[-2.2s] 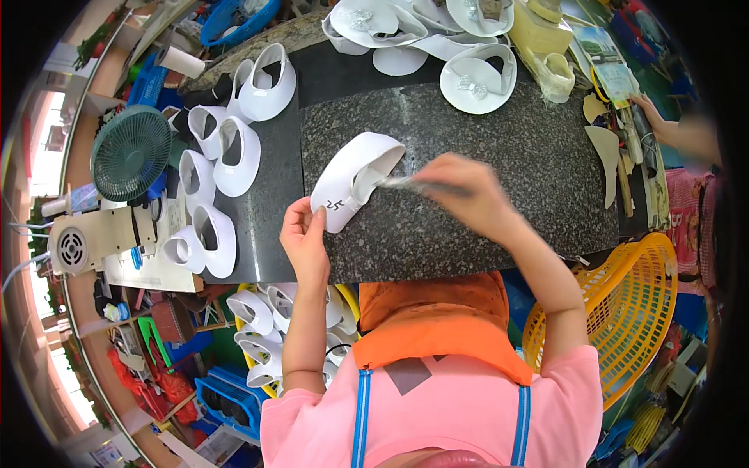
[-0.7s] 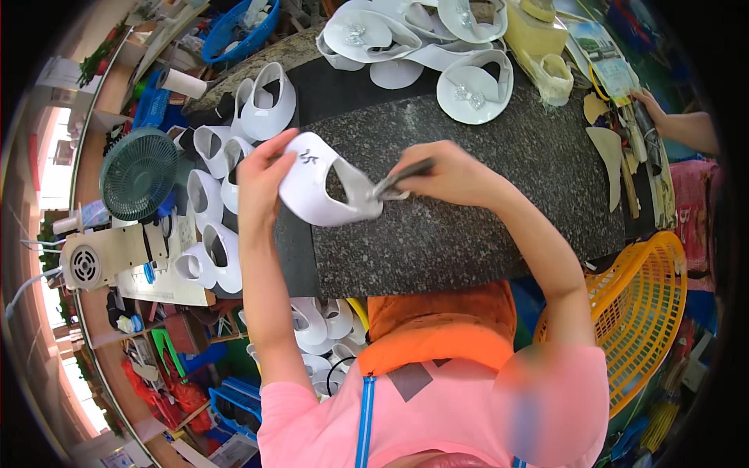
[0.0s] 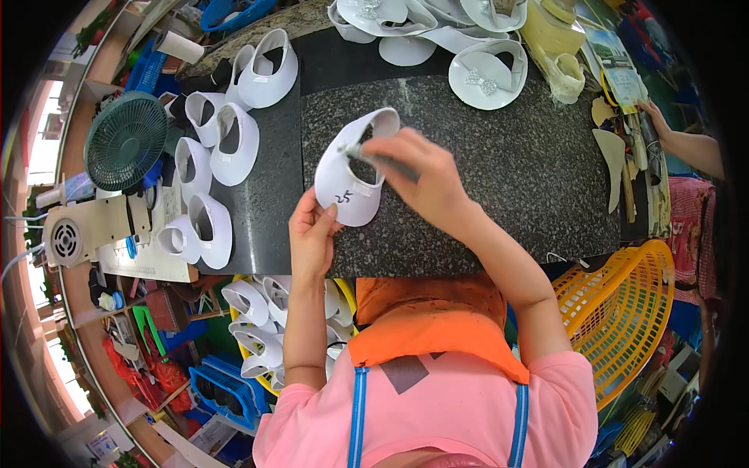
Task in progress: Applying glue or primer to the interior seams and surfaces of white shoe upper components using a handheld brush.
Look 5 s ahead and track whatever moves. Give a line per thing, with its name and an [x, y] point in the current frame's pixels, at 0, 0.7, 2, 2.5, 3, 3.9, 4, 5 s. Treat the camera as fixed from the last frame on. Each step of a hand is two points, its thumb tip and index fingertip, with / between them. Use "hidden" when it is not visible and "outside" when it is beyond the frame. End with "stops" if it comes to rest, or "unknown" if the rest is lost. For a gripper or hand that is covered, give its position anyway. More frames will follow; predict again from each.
dark-handled glue brush: [380, 161] [435, 152] [506, 168] [602, 94] [580, 77] [578, 65] [578, 61] [583, 63]
white shoe upper marked 25: [355, 170] [268, 106] [226, 53] stops
white shoe upper: [487, 75] [487, 75] [487, 75] [472, 79] [469, 82] [437, 16] [437, 14] [329, 49]
left hand: [336, 207]/[333, 183] [255, 143]/[241, 118] [422, 60]/[438, 50] [455, 88]/[463, 83] [430, 96]/[441, 87] [386, 2]/outside outside [315, 80]/[300, 53]
right hand: [382, 168]/[376, 151] [437, 157]/[431, 134] [506, 169]/[507, 148] [596, 94]/[599, 90] [579, 76]/[580, 67] [572, 65]/[589, 73] [536, 65]/[556, 68] [586, 56]/[601, 56]

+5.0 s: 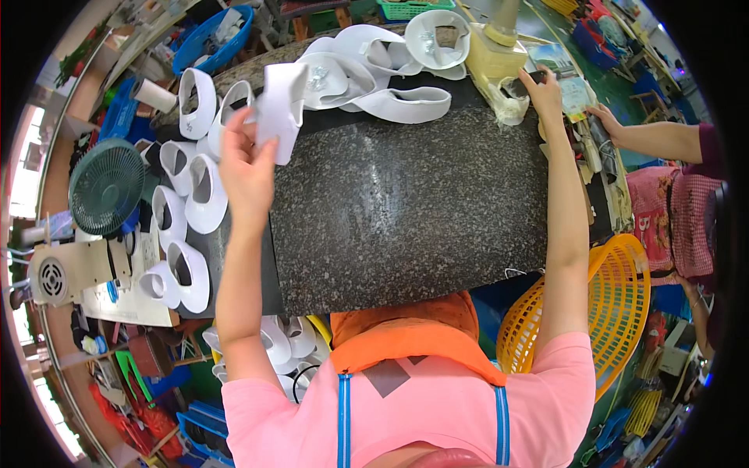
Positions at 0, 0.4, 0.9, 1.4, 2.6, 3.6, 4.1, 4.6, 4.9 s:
dark-handled glue brush: [524, 81] [530, 97] [322, 203] [327, 218] [325, 204] [538, 105] [337, 218] [331, 243] [326, 224]
white shoe upper: [281, 110] [327, 186] [329, 204] [328, 207] [321, 205] [292, 229] [294, 233] [287, 227] [300, 220]
left hand: [271, 140]/[256, 115] [318, 228]/[318, 222] [316, 245]/[317, 232] [317, 250]/[317, 239] [313, 246]/[314, 237] [264, 259]/[254, 247] [271, 262]/[251, 249] [257, 200]/[253, 185] [276, 182]/[273, 169]
right hand: [525, 73]/[541, 70] [535, 102]/[538, 93] [334, 204]/[323, 194] [345, 219]/[324, 214] [338, 210]/[323, 198] [535, 106]/[538, 93] [348, 230]/[336, 225] [336, 250]/[324, 240] [338, 234]/[327, 225]

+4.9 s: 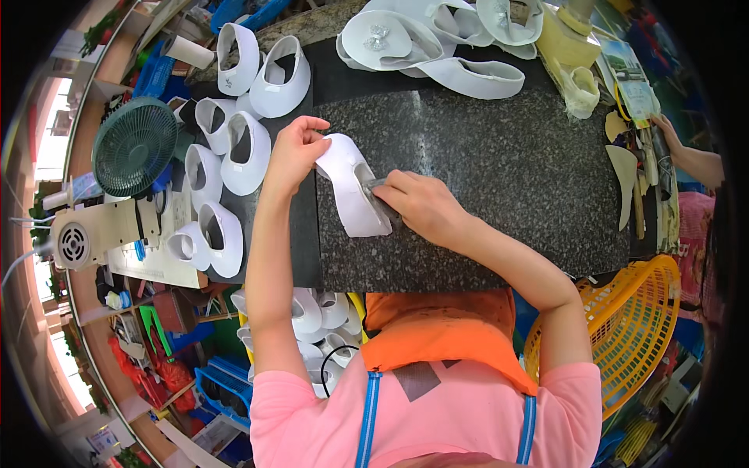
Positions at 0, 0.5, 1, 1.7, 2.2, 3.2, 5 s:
dark-handled glue brush: [382, 194] [455, 147] [369, 151] [659, 212] [671, 198] [631, 230] [531, 152]
white shoe upper: [352, 185] [338, 167] [342, 189] [226, 163] [214, 210] [265, 15] [285, 28]
white shoe upper: [474, 77] [474, 77] [474, 77] [474, 77] [474, 77] [474, 77] [502, 86]
white shoe upper: [389, 40] [389, 40] [389, 40] [389, 40] [389, 40] [389, 40] [404, 56]
white shoe upper: [448, 19] [448, 19] [448, 19] [448, 19] [448, 19] [448, 19] [457, 39]
left hand: [329, 142]/[327, 127] [300, 155]/[293, 130] [321, 222]/[314, 197] [220, 219]/[218, 203] [194, 214]/[186, 194] [250, 46]/[243, 39] [404, 60]/[417, 44]
right hand: [394, 206]/[383, 195] [449, 160]/[452, 130] [372, 161]/[366, 146] [676, 201]/[669, 189] [664, 205]/[672, 194] [646, 206]/[640, 182] [535, 122]/[516, 97]

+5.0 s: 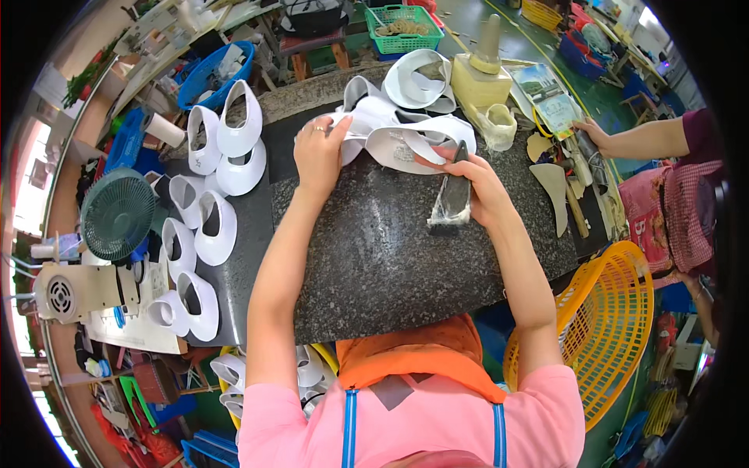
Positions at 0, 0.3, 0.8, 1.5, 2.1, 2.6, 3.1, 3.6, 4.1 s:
dark-handled glue brush: [452, 193] [443, 188] [406, 203] [446, 263] [464, 223] [497, 117] [430, 191] [458, 211] [427, 263]
white shoe upper: [419, 144] [413, 134] [412, 151] [402, 195] [340, 182] [359, 202] [376, 207] [347, 198] [357, 203]
white shoe upper: [337, 135] [320, 120] [334, 142] [322, 137] stops
left hand: [338, 137]/[347, 122] [323, 141]/[338, 124] [359, 175]/[373, 159] [344, 216]/[400, 177] [341, 220]/[321, 187] [347, 229]/[338, 203] [367, 238]/[356, 204] [332, 229]/[318, 194] [320, 236]/[317, 201]
right hand: [449, 167]/[432, 150] [440, 164]/[423, 151] [411, 167]/[408, 174] [437, 214]/[440, 241] [475, 178]/[459, 187] [498, 120]/[499, 110] [447, 172]/[439, 158] [447, 224]/[443, 202] [436, 264]/[429, 240]

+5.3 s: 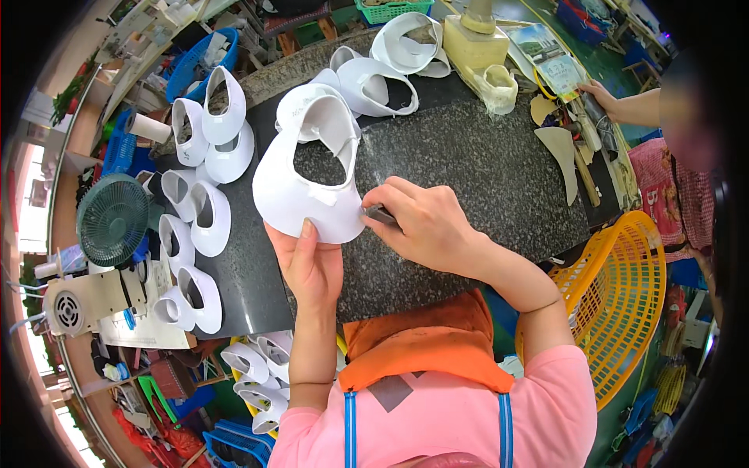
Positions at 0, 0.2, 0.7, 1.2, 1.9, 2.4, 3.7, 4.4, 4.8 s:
dark-handled glue brush: [379, 215] [404, 184] [511, 74] [512, 84] [306, 220] [311, 235] [322, 206] [346, 228] [354, 211]
white shoe upper: [310, 171] [320, 174] [317, 187] [283, 159] [316, 218] [316, 225] [308, 226] [305, 231] [312, 220]
left hand: [307, 224]/[273, 188] [313, 225]/[278, 188] [307, 234]/[291, 197] [279, 215]/[286, 200] [304, 248]/[305, 242] [305, 260]/[303, 253] [308, 266]/[306, 259] [305, 268]/[302, 263] [295, 265]/[298, 260]
right hand: [373, 221]/[377, 203] [399, 181]/[403, 171] [508, 71]/[508, 65] [516, 88]/[512, 73] [312, 219]/[306, 212] [319, 234]/[307, 228] [338, 209]/[318, 195] [352, 224]/[345, 224] [363, 215]/[353, 199]

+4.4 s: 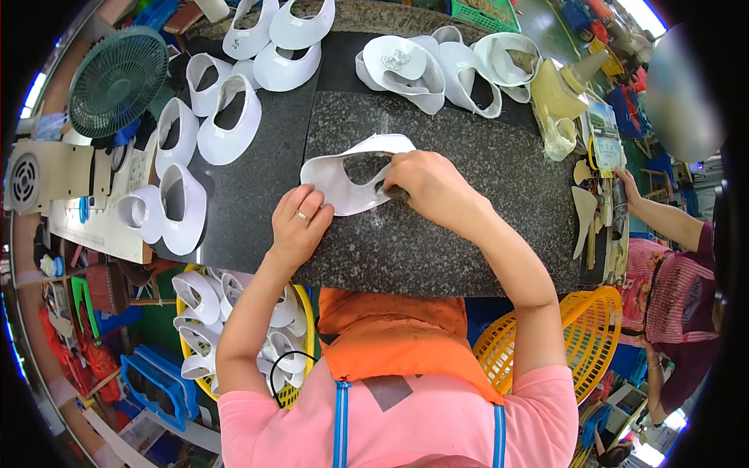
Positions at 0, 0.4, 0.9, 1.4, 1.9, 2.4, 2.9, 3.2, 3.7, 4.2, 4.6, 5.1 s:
dark-handled glue brush: [393, 191] [423, 179] [567, 131] [559, 161] [388, 177] [373, 166] [437, 142] [507, 172] [533, 188] [457, 174] [412, 120] [423, 115]
white shoe upper: [355, 175] [361, 167] [377, 161] [365, 148] [363, 155] [351, 135] [334, 134] outside [268, 32] [280, 41] stops
white shoe upper: [401, 69] [401, 69] [401, 69] [401, 69] [401, 69] [401, 69] [401, 69] [401, 69] [401, 69] [404, 75] [370, 89] [383, 102]
left hand: [326, 214]/[328, 208] [313, 207]/[322, 203] [316, 191]/[330, 185] [301, 156]/[301, 141] [326, 149]/[324, 134] [346, 93]/[344, 92] [316, 97]/[320, 92] [206, 22]/[212, 9] [254, 60]/[232, 68] [384, 78]/[381, 73] [372, 116]/[385, 97] [352, 149]/[367, 112]
right hand: [402, 190]/[394, 187] [431, 187]/[427, 166] [563, 128]/[571, 134] [569, 159]/[568, 151] [394, 185]/[390, 171] [380, 173]/[371, 161] [443, 151]/[443, 125] [505, 176]/[509, 157] [531, 188]/[534, 169] [459, 166]/[440, 124] [417, 136]/[407, 101] [435, 130]/[428, 122]

